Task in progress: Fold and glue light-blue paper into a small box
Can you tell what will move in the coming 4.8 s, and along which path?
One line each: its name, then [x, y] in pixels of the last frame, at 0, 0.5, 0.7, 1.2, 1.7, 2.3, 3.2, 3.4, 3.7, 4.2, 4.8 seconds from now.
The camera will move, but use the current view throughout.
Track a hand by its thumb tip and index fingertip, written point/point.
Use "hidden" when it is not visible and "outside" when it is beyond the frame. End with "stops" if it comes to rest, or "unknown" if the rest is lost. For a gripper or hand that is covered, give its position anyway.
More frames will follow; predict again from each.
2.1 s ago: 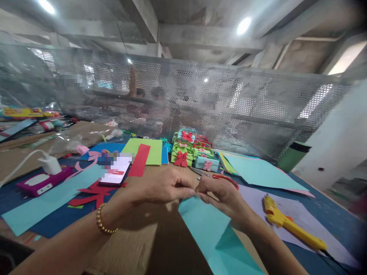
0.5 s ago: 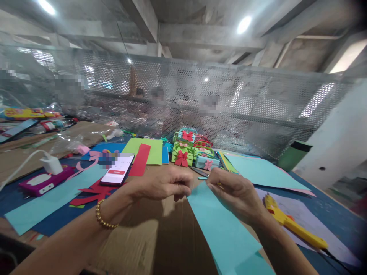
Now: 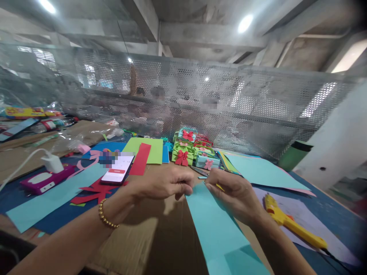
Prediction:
light-blue folded paper box: [220, 232] [217, 232] [217, 231] [214, 231] [213, 232] [203, 236] [214, 231] [215, 232] [200, 253] [195, 247] [179, 258]
left hand: [195, 192]/[183, 195] [195, 192]/[186, 195] [194, 192]/[185, 193] [195, 190]/[188, 196] [192, 192]/[186, 193] [193, 189]/[186, 191] [190, 190]/[182, 194] [190, 191]/[182, 195] [192, 198]/[183, 196] [178, 199]/[178, 197] [189, 215]/[184, 220]
right hand: [205, 184]/[209, 194] [202, 186]/[207, 196] [202, 186]/[207, 196] [200, 186]/[207, 197] [199, 187]/[204, 198] [195, 188]/[201, 198] [204, 181]/[209, 191] [203, 182]/[208, 192] [194, 198]/[193, 204] [195, 205]/[200, 209] [199, 225]/[206, 226]

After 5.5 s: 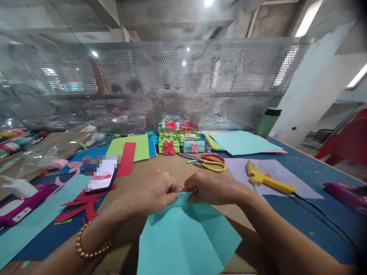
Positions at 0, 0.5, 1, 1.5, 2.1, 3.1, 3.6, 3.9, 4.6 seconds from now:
light-blue folded paper box: [185, 237] [185, 245] [178, 245] [174, 241] [179, 237] [185, 232] [180, 245] [186, 205] [192, 207]
left hand: [176, 196]/[169, 201] [175, 200]/[173, 207] [166, 205]/[161, 208] [170, 202]/[169, 203] [169, 201]/[170, 201] [161, 198]/[162, 203] [172, 205]/[168, 208] [170, 186]/[164, 189] [172, 184]/[170, 189]
right hand: [191, 202]/[194, 199] [188, 206]/[191, 208] [186, 203]/[190, 206] [186, 202]/[189, 204] [190, 200]/[188, 200] [193, 202]/[189, 201] [186, 203]/[186, 203] [188, 163]/[195, 173] [182, 173]/[179, 167]

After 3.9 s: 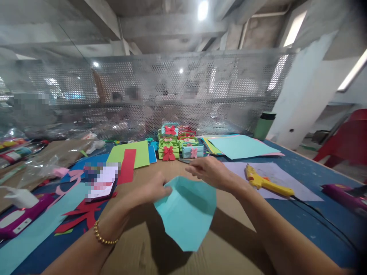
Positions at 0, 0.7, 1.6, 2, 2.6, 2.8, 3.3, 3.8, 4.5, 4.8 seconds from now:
light-blue folded paper box: [186, 211] [192, 213] [189, 210] [189, 222] [174, 180] [176, 186] [180, 193] [184, 210] [195, 217] [192, 212]
left hand: [170, 192]/[164, 196] [172, 191]/[170, 195] [172, 195]/[174, 195] [172, 194]/[175, 196] [162, 170]/[166, 173] [163, 176]/[170, 169] [171, 183]/[174, 184] [174, 199]/[170, 200] [180, 191]/[178, 198] [181, 191]/[171, 195]
right hand: [186, 169]/[194, 178] [181, 178]/[178, 173] unknown

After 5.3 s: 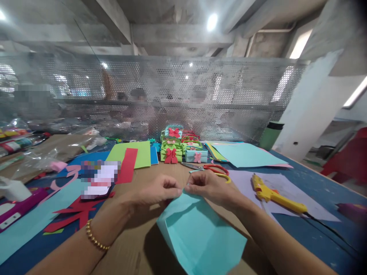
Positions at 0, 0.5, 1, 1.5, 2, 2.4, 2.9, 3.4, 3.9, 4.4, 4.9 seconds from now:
light-blue folded paper box: [201, 232] [194, 227] [192, 226] [190, 228] [186, 230] [185, 230] [186, 230] [189, 231] [186, 222] [189, 230] [188, 231]
left hand: [180, 197]/[178, 200] [180, 191]/[179, 194] [180, 187]/[176, 189] [178, 187]/[177, 190] [178, 186]/[176, 189] [178, 186]/[177, 191] [184, 185]/[176, 191] [181, 186]/[177, 193] [180, 185]/[176, 192] [181, 187]/[174, 193] [184, 185]/[173, 193]
right hand: [183, 191]/[193, 193] [183, 186]/[186, 188] [184, 183]/[182, 185] [185, 184]/[179, 188] [188, 185]/[181, 190] [191, 186]/[184, 192] [190, 186]/[184, 191] [181, 186]/[186, 193] [180, 184]/[190, 193] [182, 181]/[195, 191] [182, 183]/[197, 191]

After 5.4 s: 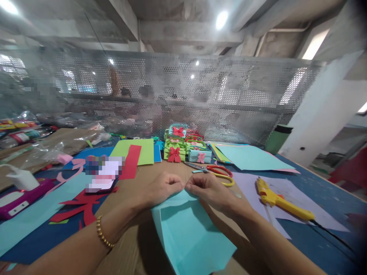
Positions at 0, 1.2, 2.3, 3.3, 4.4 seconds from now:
right hand: [185, 187]/[192, 195] [183, 186]/[193, 195] [187, 186]/[200, 194] [187, 187]/[198, 198] [188, 190]/[194, 196]

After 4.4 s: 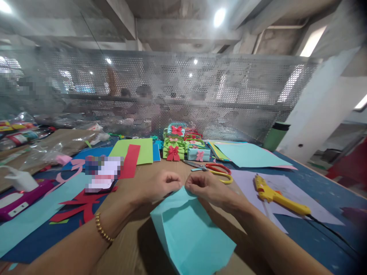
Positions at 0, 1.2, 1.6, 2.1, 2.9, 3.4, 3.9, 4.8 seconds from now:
light-blue folded paper box: [190, 231] [192, 231] [193, 232] [192, 193] [189, 189] [185, 204] [184, 207] [183, 212]
left hand: [180, 187]/[178, 192] [185, 184]/[176, 189] [186, 185]/[176, 191] [179, 169]/[174, 173] [179, 168]/[175, 172] [181, 170]/[179, 182] [182, 170]/[174, 182] [183, 178]/[178, 185]
right hand: [187, 188]/[192, 193] [189, 187]/[193, 193] [189, 188]/[192, 194] [207, 155]/[200, 164] [192, 170]/[199, 179] [186, 180]/[193, 185] [186, 182]/[194, 187] [184, 178]/[188, 185]

